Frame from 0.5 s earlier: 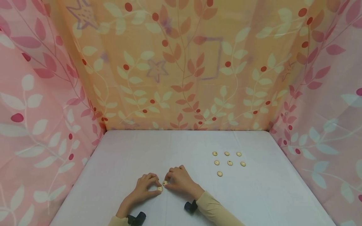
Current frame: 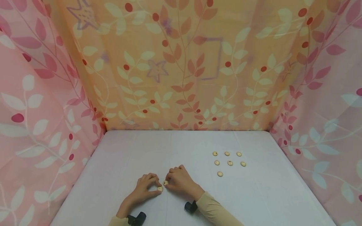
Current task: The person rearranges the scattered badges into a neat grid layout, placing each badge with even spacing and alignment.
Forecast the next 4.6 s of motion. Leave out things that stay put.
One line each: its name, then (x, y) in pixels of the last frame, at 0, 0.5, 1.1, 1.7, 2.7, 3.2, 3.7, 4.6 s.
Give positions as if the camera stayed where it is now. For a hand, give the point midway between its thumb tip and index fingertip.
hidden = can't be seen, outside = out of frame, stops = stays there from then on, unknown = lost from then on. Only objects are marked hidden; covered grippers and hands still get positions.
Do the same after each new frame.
round cream badge with dark mark: (166, 183) (171, 180) (177, 177) (185, 173) (206, 170) (216, 169) (227, 170) (247, 173)
right hand: (165, 185) (170, 182) (176, 178) (183, 175) (205, 172) (215, 171) (226, 172) (247, 174)

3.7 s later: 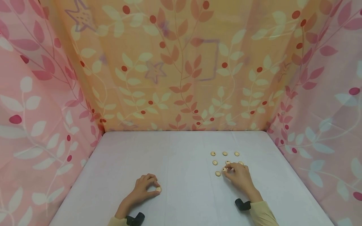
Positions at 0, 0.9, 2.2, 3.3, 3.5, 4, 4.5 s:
round cream badge with dark mark: (225, 169) (244, 172) stops
round cream badge: (158, 189) (159, 189) (178, 183) (206, 179) (212, 178) (220, 175) (225, 171)
left hand: (158, 191) (158, 191) (178, 186) (208, 180) (213, 179) (220, 176) (226, 173)
right hand: (224, 172) (244, 174) stops

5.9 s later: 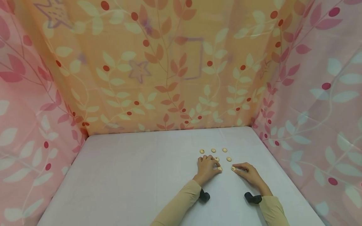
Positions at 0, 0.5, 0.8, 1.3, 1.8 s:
left hand: (221, 170) (218, 167) (209, 162) (197, 158) (183, 153)
right hand: (234, 170) (234, 168) (234, 166) (228, 155) (221, 146)

